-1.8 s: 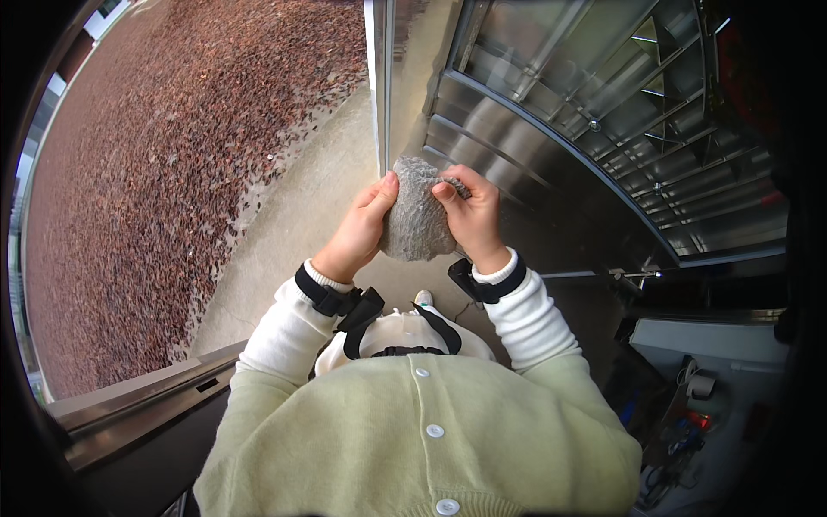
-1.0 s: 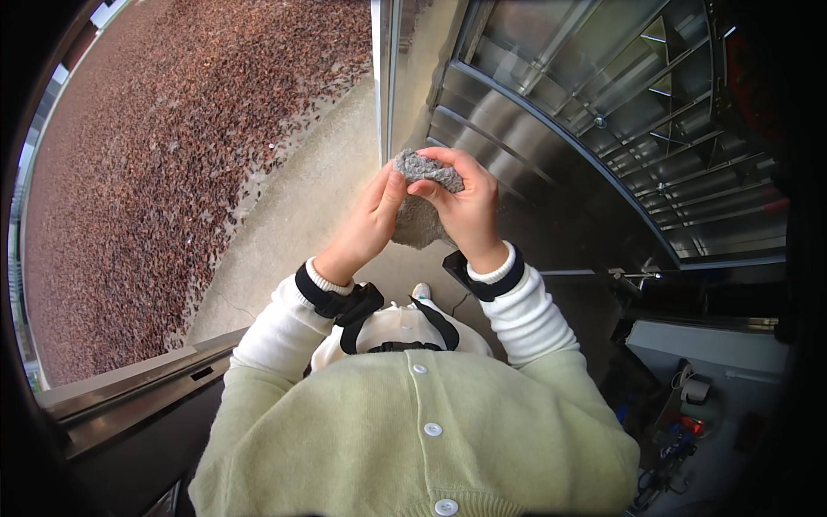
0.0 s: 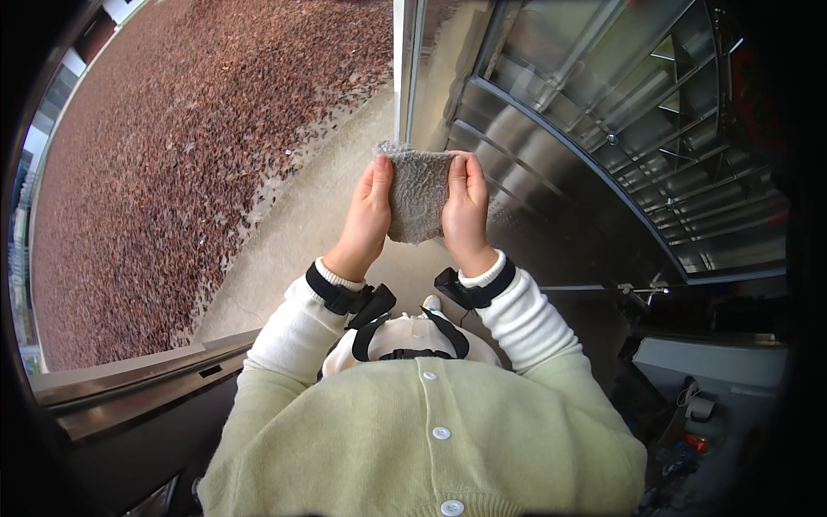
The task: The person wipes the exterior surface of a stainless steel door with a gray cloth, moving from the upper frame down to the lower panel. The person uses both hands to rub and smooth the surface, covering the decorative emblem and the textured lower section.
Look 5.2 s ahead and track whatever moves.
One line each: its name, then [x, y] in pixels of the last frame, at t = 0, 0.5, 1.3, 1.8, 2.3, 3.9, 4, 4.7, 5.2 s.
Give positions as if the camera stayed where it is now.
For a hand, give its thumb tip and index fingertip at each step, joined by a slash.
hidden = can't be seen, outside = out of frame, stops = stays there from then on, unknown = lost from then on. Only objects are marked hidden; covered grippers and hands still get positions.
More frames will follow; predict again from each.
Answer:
gray cloth: [417, 194] [423, 207] [402, 173] [383, 173] [368, 150] [330, 166] [328, 168] [321, 178] [313, 187]
left hand: [377, 154]/[410, 158] [386, 170]/[433, 180] [408, 161]/[412, 152] [378, 157]/[390, 153] [381, 142]/[366, 138] [297, 146]/[307, 139] [291, 146]/[308, 139] [279, 157]/[312, 146] [278, 143]/[304, 104]
right hand: [456, 157]/[439, 160] [436, 175]/[446, 172] [406, 153]/[422, 152] [391, 137]/[400, 141] [381, 125]/[390, 133] [328, 117]/[348, 120] [324, 117]/[344, 121] [322, 129]/[331, 136] [317, 146]/[304, 142]

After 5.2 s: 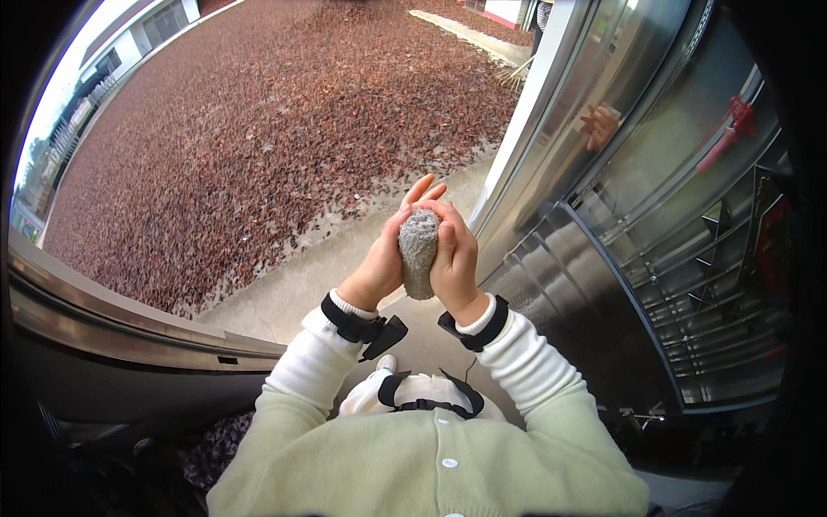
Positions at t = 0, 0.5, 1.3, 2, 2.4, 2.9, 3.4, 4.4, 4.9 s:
gray cloth: [419, 249] [431, 214] [441, 234] [439, 223] [439, 229] [438, 238] [432, 238] [445, 247] [454, 207]
left hand: [403, 200]/[430, 175] [432, 222]/[419, 192] [453, 228]/[444, 209] [443, 209]/[434, 196] [446, 220]/[443, 212] [428, 215]/[443, 219] [415, 215]/[432, 223] [406, 209]/[437, 206] [455, 242]/[424, 193]
right hand: [443, 220]/[425, 209] [444, 202]/[451, 205] [454, 209]/[460, 204] [463, 203]/[463, 204] [460, 211]/[462, 216] [455, 212]/[458, 220] [447, 209]/[447, 217] [458, 244]/[450, 217] [456, 221]/[468, 203]

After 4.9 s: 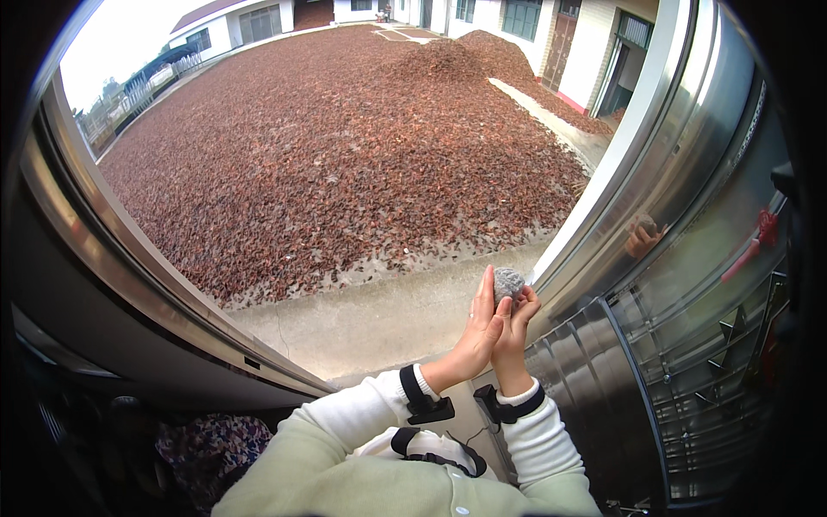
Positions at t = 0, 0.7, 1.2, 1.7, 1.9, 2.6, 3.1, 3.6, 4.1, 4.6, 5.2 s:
gray cloth: [508, 286] [517, 287] [548, 276] [575, 268] [578, 274] [580, 280] [579, 272] [588, 266] [637, 201] [645, 241] [693, 160]
left hand: [504, 316]/[485, 267] [531, 312]/[518, 265] [557, 278]/[537, 248] [581, 270]/[558, 244] [582, 280]/[561, 247] [583, 291]/[560, 255] [585, 289]/[559, 254] [596, 282]/[568, 247] [642, 222]/[616, 173] [628, 250]/[652, 215] [669, 168]/[703, 131]
right hand: [506, 298]/[519, 284] [539, 324]/[529, 298] [580, 345]/[591, 330] [597, 357]/[610, 345] [597, 352]/[613, 337] [595, 350]/[605, 333] [584, 350]/[596, 333] [583, 348]/[592, 335] [597, 333]/[608, 317] [650, 302]/[656, 287] [753, 240]/[754, 227]

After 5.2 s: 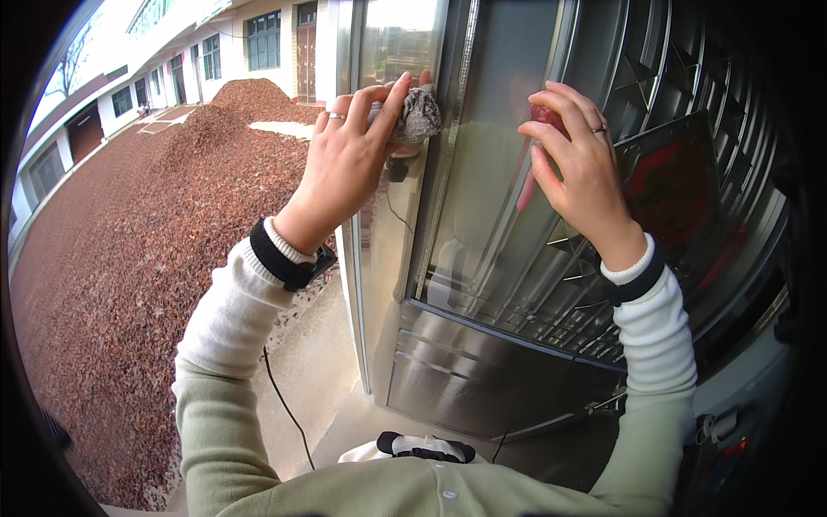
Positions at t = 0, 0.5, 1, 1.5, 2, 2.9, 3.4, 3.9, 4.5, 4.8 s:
gray cloth: [413, 115] [417, 49] [402, 45] outside hidden hidden hidden outside hidden hidden
left hand: [391, 142]/[409, 76] [408, 45]/[398, 35] [396, 102]/[361, 59] [442, 143]/[388, 61] [443, 145]/[391, 64] [450, 60]/outside unknown
right hand: [541, 144]/[534, 131] [425, 76]/[428, 9] [431, 74]/[376, 48] outside unknown

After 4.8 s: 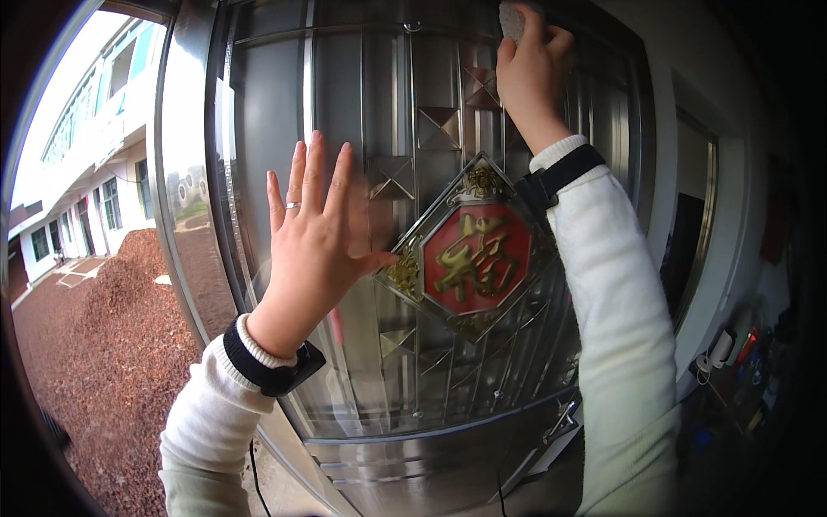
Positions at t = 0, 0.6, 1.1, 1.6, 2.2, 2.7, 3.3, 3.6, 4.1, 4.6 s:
gray cloth: [514, 22] [432, 23] [573, 58] [621, 96] [611, 96] [569, 76] [466, 50] [393, 55] [262, 140] [283, 34]
left hand: [377, 254]/[344, 147] [425, 280]/[418, 170] [457, 294]/[468, 195] [446, 292]/[464, 196] [457, 291]/[470, 197] [435, 300]/[442, 204] [380, 315]/[361, 224] [356, 318]/[333, 242] [315, 321]/[296, 258] [324, 332]/[294, 265]
right hand: [508, 42]/[519, 10] [440, 46]/[444, 8] [570, 79]/[585, 47] [612, 109]/[632, 84] [599, 111]/[622, 86] [556, 96]/[579, 63] [456, 78]/[474, 32] [390, 90]/[394, 34] [290, 161]/[249, 125] [294, 50]/[275, 12]

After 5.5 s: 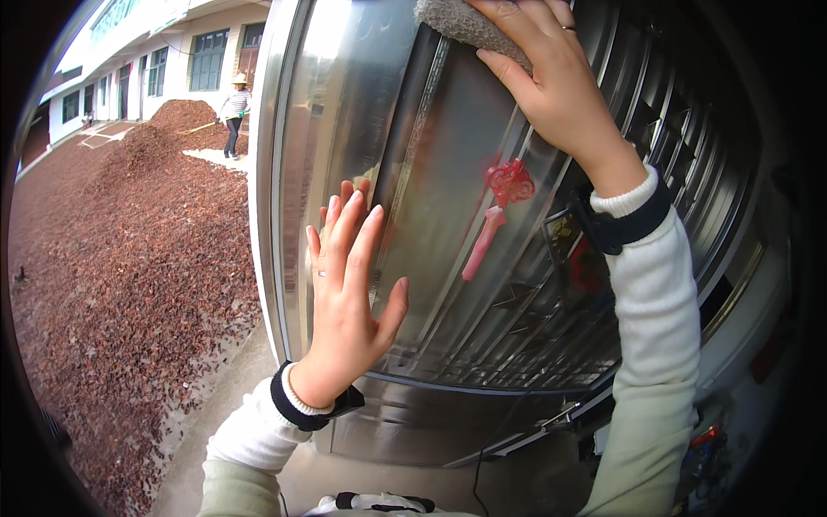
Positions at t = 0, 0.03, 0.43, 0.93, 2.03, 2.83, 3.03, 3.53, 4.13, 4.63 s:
gray cloth: [468, 26] [467, 28] [442, 98] [410, 208] hidden [458, 261] [457, 260] [531, 77] [642, 24] [661, 69]
left hand: [391, 281]/[381, 208] [390, 282]/[378, 209] [373, 285]/[345, 218] [370, 297]/[341, 230] [385, 293]/[388, 219] [417, 305]/[421, 234] [417, 305]/[421, 232] [457, 285]/[475, 213] [482, 280]/[509, 208] [487, 291]/[518, 224]
right hand: [493, 50]/outside [491, 55]/outside [470, 122]/[414, 82] [429, 233]/[380, 219] [541, 47]/outside [484, 272]/[435, 276] [483, 271]/[436, 274] [529, 108]/[523, 48] [636, 39]/outside [654, 81]/[673, 35]

